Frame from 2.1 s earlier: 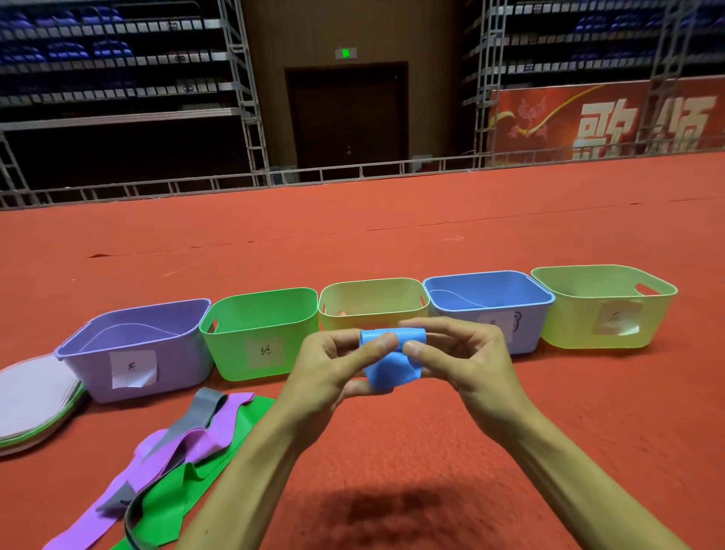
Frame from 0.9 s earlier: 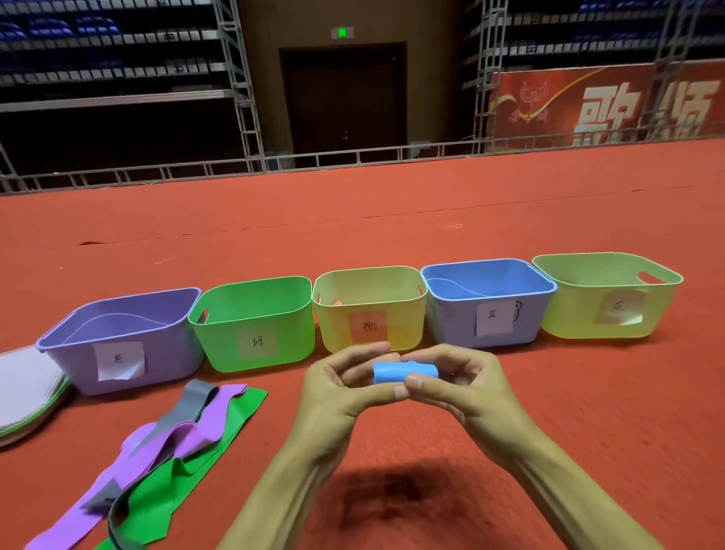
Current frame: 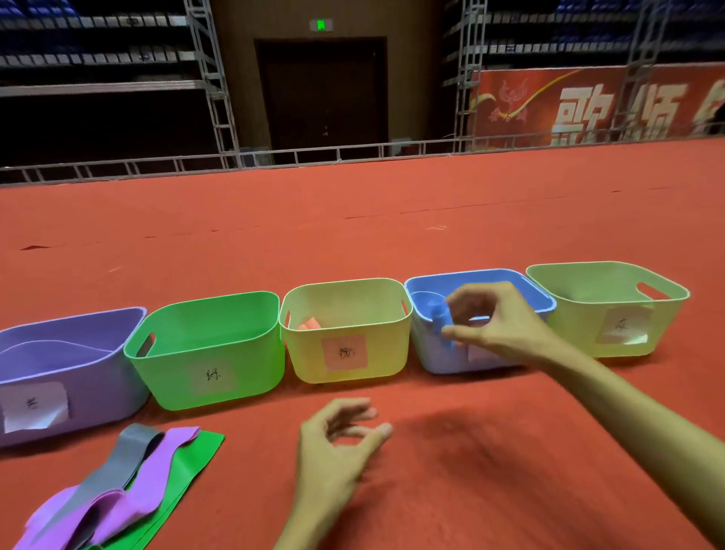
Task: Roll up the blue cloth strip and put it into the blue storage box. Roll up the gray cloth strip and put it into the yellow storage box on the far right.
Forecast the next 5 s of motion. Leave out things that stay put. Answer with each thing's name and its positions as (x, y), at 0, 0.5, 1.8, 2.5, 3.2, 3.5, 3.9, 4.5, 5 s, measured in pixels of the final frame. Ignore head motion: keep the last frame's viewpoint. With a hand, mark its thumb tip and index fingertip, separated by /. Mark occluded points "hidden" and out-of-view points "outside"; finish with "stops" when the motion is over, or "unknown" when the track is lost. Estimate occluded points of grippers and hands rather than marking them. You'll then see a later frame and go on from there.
gray cloth strip: (108, 482) (108, 482) (110, 536) (255, 367) (333, 387) (344, 398) (366, 405) (367, 391) (368, 401)
left hand: (390, 436)/(372, 408) (371, 430)/(358, 446) outside (55, 374)/(38, 395) (291, 359)/(298, 358) (322, 349)/(331, 355) (320, 320)/(337, 362) (324, 345)/(334, 344) (339, 373)/(347, 338)
right hand: (448, 336)/(446, 321) (441, 324)/(446, 314) outside (199, 490)/(268, 486) (373, 433)/(380, 426) (339, 318)/(333, 363) (338, 317)/(337, 357) (351, 339)/(347, 358) (359, 365)/(359, 343)

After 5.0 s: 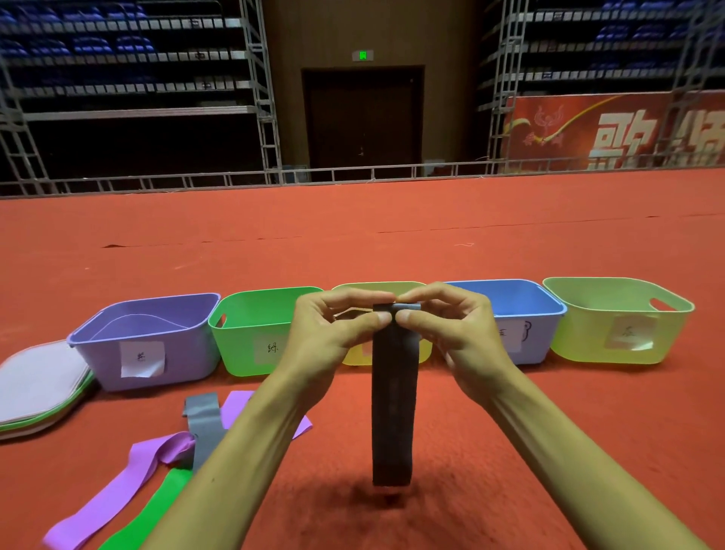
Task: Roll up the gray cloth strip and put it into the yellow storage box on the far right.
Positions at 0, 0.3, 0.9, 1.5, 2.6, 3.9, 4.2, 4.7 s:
gray cloth strip: (394, 391) (399, 390) (388, 408) (379, 404) (394, 381) (403, 376) (392, 390) (402, 394)
left hand: (387, 320)/(394, 298) (398, 322)/(395, 307) (391, 332)/(387, 317) (381, 326)/(386, 321) (392, 345)/(384, 318) (390, 357)/(384, 326) (377, 335)/(389, 331) (392, 337)/(393, 341)
right hand: (400, 317)/(401, 303) (395, 327)/(398, 310) (391, 317)/(399, 325) (397, 328)/(396, 318) (397, 319)/(392, 329) (400, 329)/(392, 333) (398, 334)/(394, 324) (400, 336)/(398, 328)

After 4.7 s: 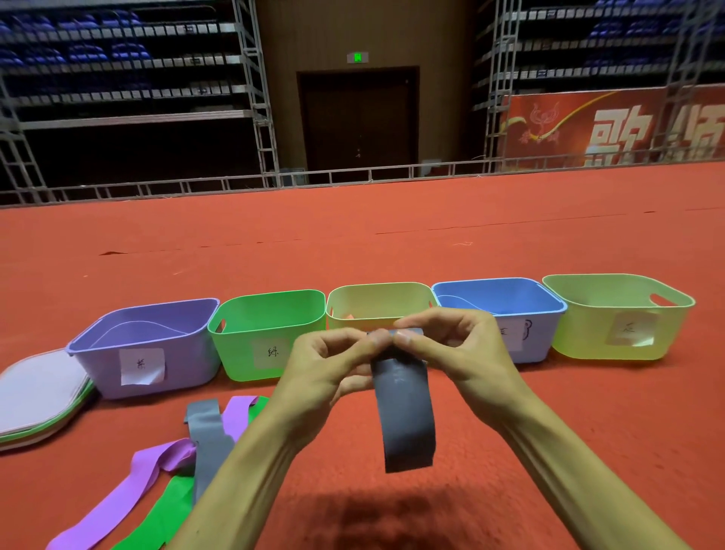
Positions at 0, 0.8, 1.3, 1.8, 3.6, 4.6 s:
gray cloth strip: (403, 397) (390, 372) (396, 363) (400, 366) hidden (606, 304)
left hand: (392, 339)/(393, 343) (389, 350)/(389, 327) (384, 337)/(395, 337) (390, 366)/(388, 330) unknown

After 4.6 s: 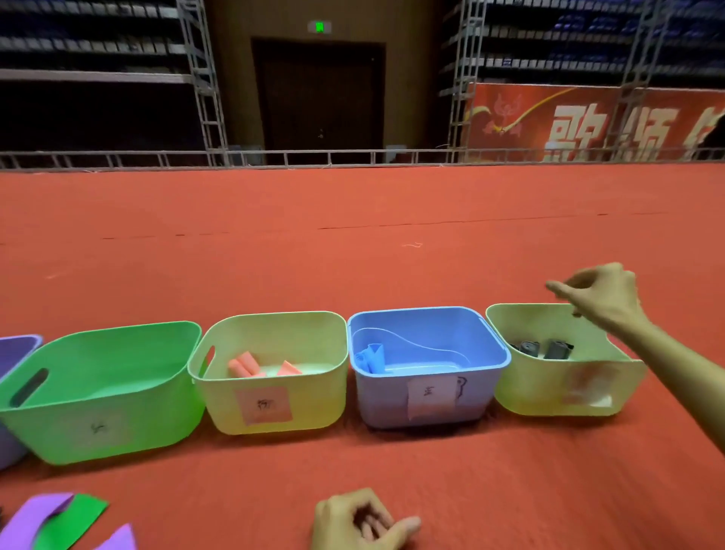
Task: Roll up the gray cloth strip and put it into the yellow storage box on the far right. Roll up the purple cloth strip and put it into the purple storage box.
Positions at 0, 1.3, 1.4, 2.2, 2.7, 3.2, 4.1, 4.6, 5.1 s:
purple cloth strip: (118, 539) (37, 546) outside (227, 504) (239, 542) outside outside outside outside

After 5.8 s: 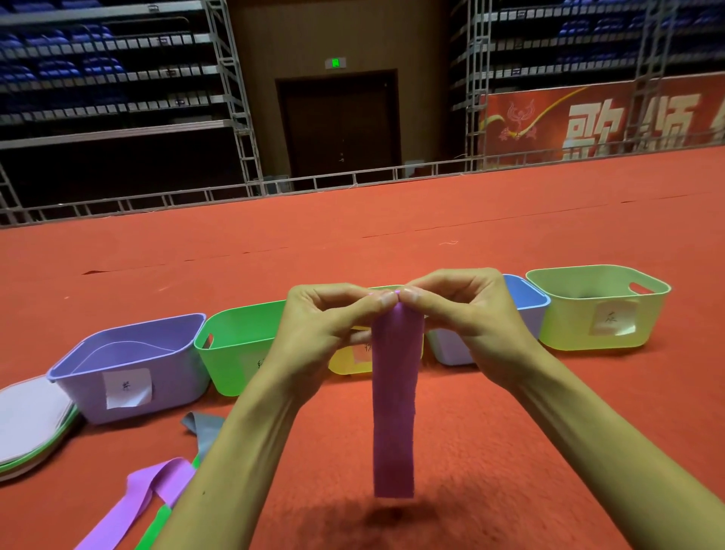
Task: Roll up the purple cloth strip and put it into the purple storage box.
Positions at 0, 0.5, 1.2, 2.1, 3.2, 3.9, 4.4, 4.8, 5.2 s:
purple cloth strip: (395, 391) (390, 392) (395, 392) (409, 385) (406, 414) (402, 406) (388, 411) (401, 395) (379, 414)
left hand: (394, 302)/(396, 306) (390, 296)/(390, 306) (384, 307)/(393, 304) (402, 318)/(398, 304) (388, 320)/(388, 345) (384, 330)/(390, 321) (385, 331)/(386, 315) (382, 332)/(383, 309) (390, 336)/(382, 318)
right hand: (408, 295)/(399, 299) (403, 289)/(398, 298) (404, 303)/(400, 299) (405, 320)/(402, 312) (405, 311)/(397, 327) (404, 323)/(398, 317) (402, 331)/(401, 318) (410, 318)/(403, 317) (404, 323)/(399, 313)

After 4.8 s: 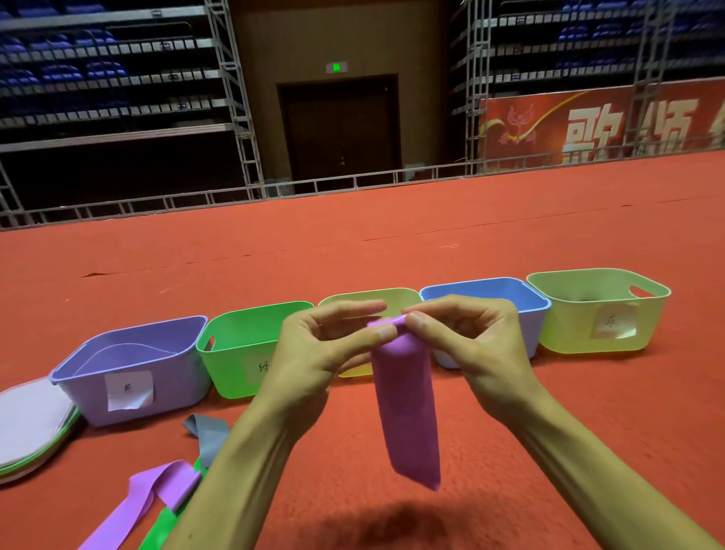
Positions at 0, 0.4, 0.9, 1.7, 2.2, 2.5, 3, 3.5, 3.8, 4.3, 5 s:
purple cloth strip: (406, 397) (384, 415) (400, 383) (385, 400) (402, 382) (393, 401) (408, 380) (395, 378) (403, 381) (399, 376) (408, 374)
left hand: (388, 334)/(388, 311) (395, 338)/(386, 320) (391, 328)/(395, 326) (389, 325)/(401, 323) (395, 342)/(396, 322) (392, 331)/(403, 324) (395, 342)/(400, 333) (388, 347)/(389, 325) (387, 332)/(403, 330) (389, 349)/(395, 329) (391, 360)/(394, 328)
right hand: (415, 320)/(408, 319) (409, 325)/(404, 315) (410, 335)/(409, 323) (419, 330)/(410, 310) (419, 329)/(408, 321) (417, 339)/(412, 314) (418, 336)/(410, 322) (411, 326)/(403, 329) (418, 339)/(407, 321) (415, 333)/(403, 330) (417, 337)/(400, 334)

